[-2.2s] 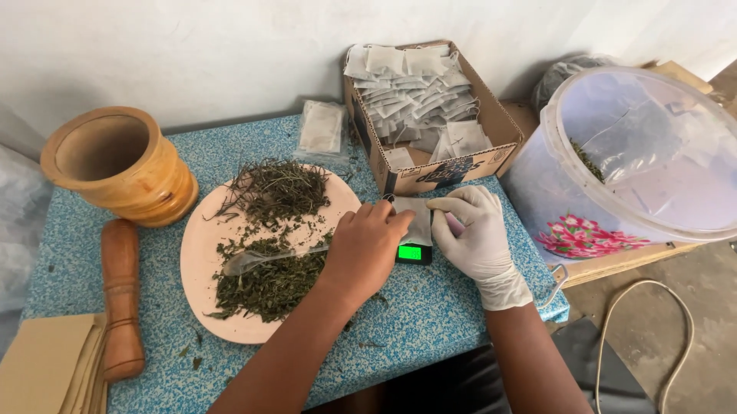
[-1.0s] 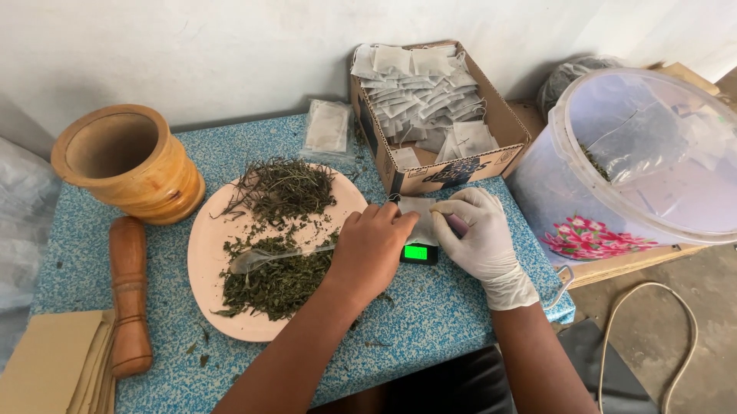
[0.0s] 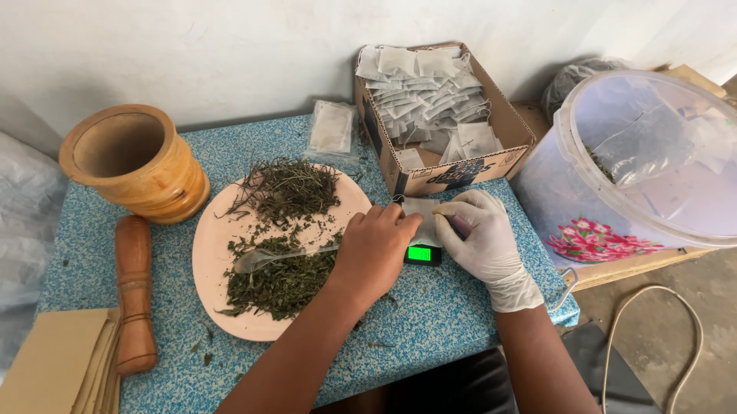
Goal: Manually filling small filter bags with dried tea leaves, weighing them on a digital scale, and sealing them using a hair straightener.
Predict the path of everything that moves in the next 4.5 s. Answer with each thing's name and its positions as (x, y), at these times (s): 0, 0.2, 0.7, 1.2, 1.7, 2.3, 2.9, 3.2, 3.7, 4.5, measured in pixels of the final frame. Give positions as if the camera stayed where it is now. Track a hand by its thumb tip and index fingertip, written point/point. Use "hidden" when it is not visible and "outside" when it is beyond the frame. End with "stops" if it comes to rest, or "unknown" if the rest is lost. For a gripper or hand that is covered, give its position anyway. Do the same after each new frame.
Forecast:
white filter tea bag: (424, 220) (424, 220) (421, 217) (418, 212) (345, 197) (273, 194) (266, 200) (270, 204) (274, 206) (282, 200)
clear plastic spoon: (278, 256) (278, 256) (278, 256) (278, 256) (278, 256) (278, 256) (273, 252) (301, 213) (315, 179) (321, 187)
left hand: (403, 233)/(416, 220) (404, 233)/(416, 221) (408, 233)/(416, 221) (410, 227)/(416, 212) (349, 221)/(318, 153) (268, 214)/(250, 168) (254, 210)/(256, 209) (257, 212)/(257, 208) (253, 213)/(260, 204) (264, 216)/(267, 184)
right hand: (435, 218)/(435, 210) (434, 217)/(433, 208) (424, 229)/(426, 211) (428, 226)/(429, 218) (359, 212)/(361, 205) (316, 232)/(310, 219) (307, 247)/(306, 239) (336, 204)/(339, 193) (362, 173)/(368, 161) (349, 181)/(352, 170)

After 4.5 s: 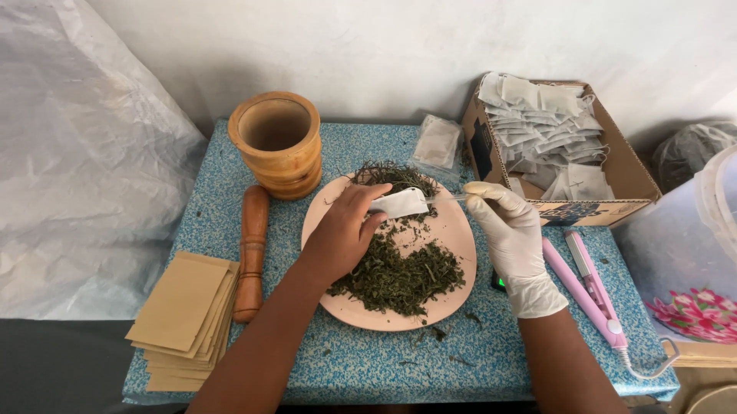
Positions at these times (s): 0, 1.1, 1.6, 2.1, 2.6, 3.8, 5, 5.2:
white filter tea bag: (400, 204) (399, 209) (399, 207) (401, 210) (398, 209) (391, 213) stops
clear plastic spoon: (443, 199) (443, 202) (437, 205) (440, 207) (443, 201) (433, 208) (435, 204) (430, 210)
left hand: (381, 214)/(389, 186) (391, 230)/(387, 181) (389, 228)/(388, 182) (387, 223)/(391, 177) (365, 200)/(374, 190) (364, 196)/(353, 188) stops
right hand: (465, 198)/(469, 189) (480, 195)/(473, 187) (469, 201)/(464, 192) (464, 205)/(458, 197) (485, 196)/(476, 188) (478, 197)/(466, 197) (486, 194)/(474, 194) (470, 198)/(460, 198)

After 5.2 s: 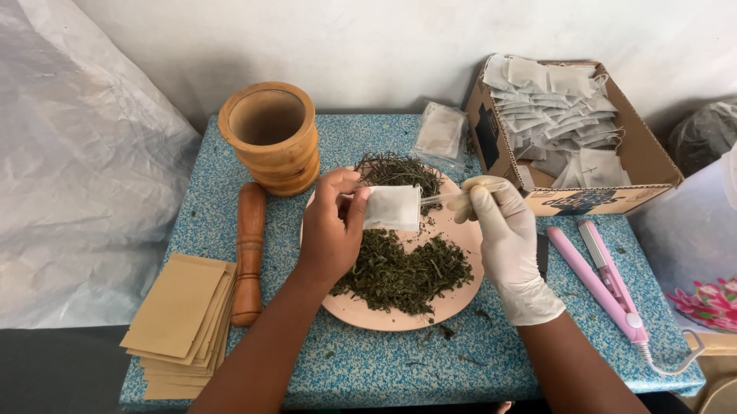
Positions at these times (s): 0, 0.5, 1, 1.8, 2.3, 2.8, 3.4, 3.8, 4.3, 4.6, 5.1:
white filter tea bag: (391, 208) (394, 202) (391, 222) (381, 216) (372, 207) (362, 201) (387, 217) (399, 197) (402, 204) (398, 197) (401, 202)
clear plastic spoon: (434, 200) (444, 193) (428, 207) (439, 202) (450, 198) (442, 201) (423, 213) (448, 195) (449, 198) (456, 196) (447, 199)
left hand: (359, 191)/(352, 178) (360, 191)/(359, 178) (396, 237)/(394, 189) (388, 228)/(384, 188) (382, 215)/(370, 171) (378, 211)/(358, 174) (389, 226)/(391, 194) (375, 209)/(370, 175) (383, 210)/(388, 184) stops
right hand: (477, 187)/(466, 187) (494, 179)/(479, 179) (469, 191)/(458, 191) (491, 184)/(476, 185) (518, 182)/(505, 181) (503, 189)/(491, 187) (462, 211)/(450, 203) (498, 193)/(484, 186) (499, 190)/(486, 188) (511, 191)/(499, 187) (493, 191)/(480, 190)

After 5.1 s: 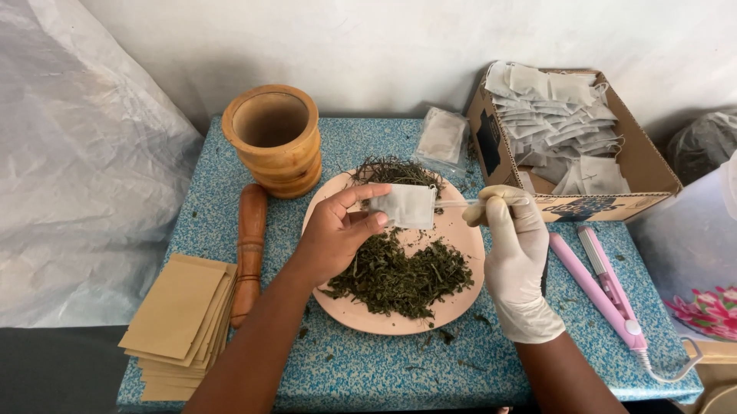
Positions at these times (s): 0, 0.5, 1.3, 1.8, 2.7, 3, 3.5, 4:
white filter tea bag: (403, 206) (400, 201) (389, 209) (384, 206) (380, 207) (376, 201) (362, 195) (366, 196)
clear plastic spoon: (449, 204) (447, 196) (440, 203) (451, 199) (446, 200) (447, 199) (447, 209) (417, 214)
left hand: (385, 217)/(388, 189) (382, 215)/(383, 184) (395, 234)/(391, 188) (394, 233)/(389, 186) (381, 220)/(380, 182) (378, 217)/(375, 177) (354, 202)/(357, 169) (342, 188)/(357, 163)
right hand: (494, 197)/(481, 195) (499, 193)/(486, 191) (488, 193)/(477, 193) (505, 190)/(495, 189) (495, 192)/(483, 193) (504, 190)/(490, 189) (516, 195)/(504, 194) (451, 213)/(438, 208)

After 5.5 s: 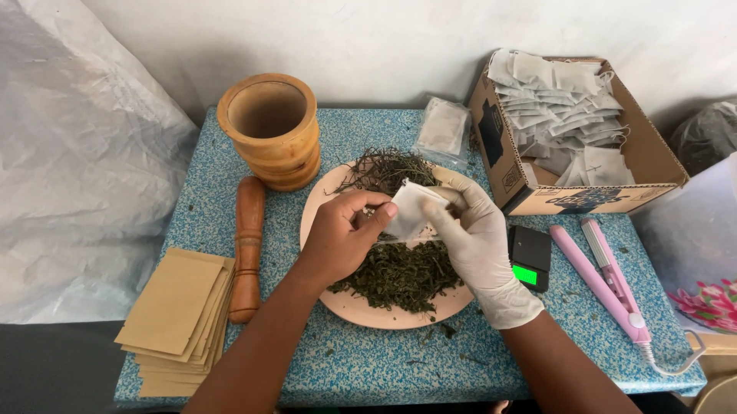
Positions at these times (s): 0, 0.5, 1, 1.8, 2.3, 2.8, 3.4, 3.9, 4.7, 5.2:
white filter tea bag: (412, 209) (413, 207) (414, 206) (412, 204) (413, 203) (467, 188) (535, 228) (537, 236) stops
left hand: (384, 205)/(391, 200) (387, 205)/(392, 205) (388, 206)/(393, 207) (391, 208)/(394, 207) (389, 208)/(394, 208) (433, 210)/(445, 198) (528, 244)/(533, 234) (523, 242)/(531, 234) (515, 249)/(527, 241) (516, 250)/(526, 239)
right hand: (418, 202)/(433, 169) (420, 203)/(436, 169) (418, 208)/(439, 169) (421, 206)/(431, 189) (420, 204)/(436, 193) (483, 194)/(484, 185) (547, 238)/(544, 225) (567, 234)/(561, 217) (575, 228)/(561, 216) (565, 229)/(556, 218)

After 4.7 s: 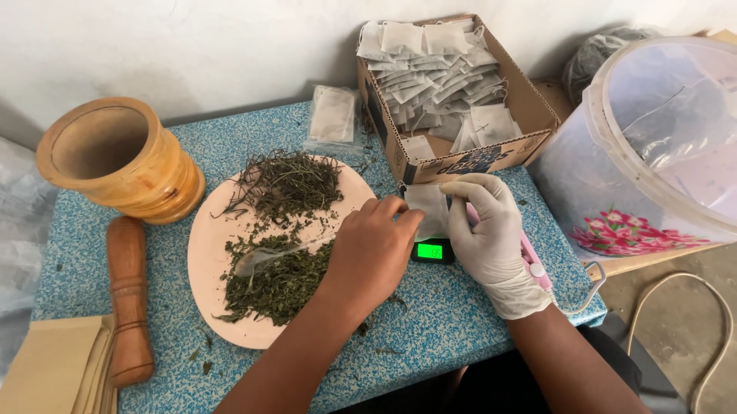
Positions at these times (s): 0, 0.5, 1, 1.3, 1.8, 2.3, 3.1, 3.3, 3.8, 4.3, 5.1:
white filter tea bag: (427, 210) (427, 210) (427, 210) (427, 210) (427, 210) (423, 211) (291, 210) (251, 207) (240, 211) (238, 206) (236, 204)
clear plastic spoon: (276, 254) (276, 254) (276, 254) (276, 254) (276, 254) (276, 254) (276, 254) (276, 254) (277, 250) (296, 210) (262, 235)
left hand: (408, 230)/(419, 218) (411, 230)/(418, 217) (414, 231)/(420, 217) (414, 230)/(419, 216) (414, 229)/(419, 215) (406, 222)/(402, 211) (283, 208)/(275, 227) (246, 202)/(238, 222) (241, 221)/(226, 225) (238, 218)/(221, 223) (236, 217)/(222, 221)
right hand: (460, 195)/(443, 187) (451, 198)/(439, 190) (446, 201)/(437, 190) (445, 201)/(438, 191) (444, 203)/(438, 192) (425, 220)/(429, 217) (347, 207)/(348, 191) (304, 227)/(293, 214) (323, 237)/(316, 229) (344, 201)/(334, 194) (304, 225)/(292, 219)

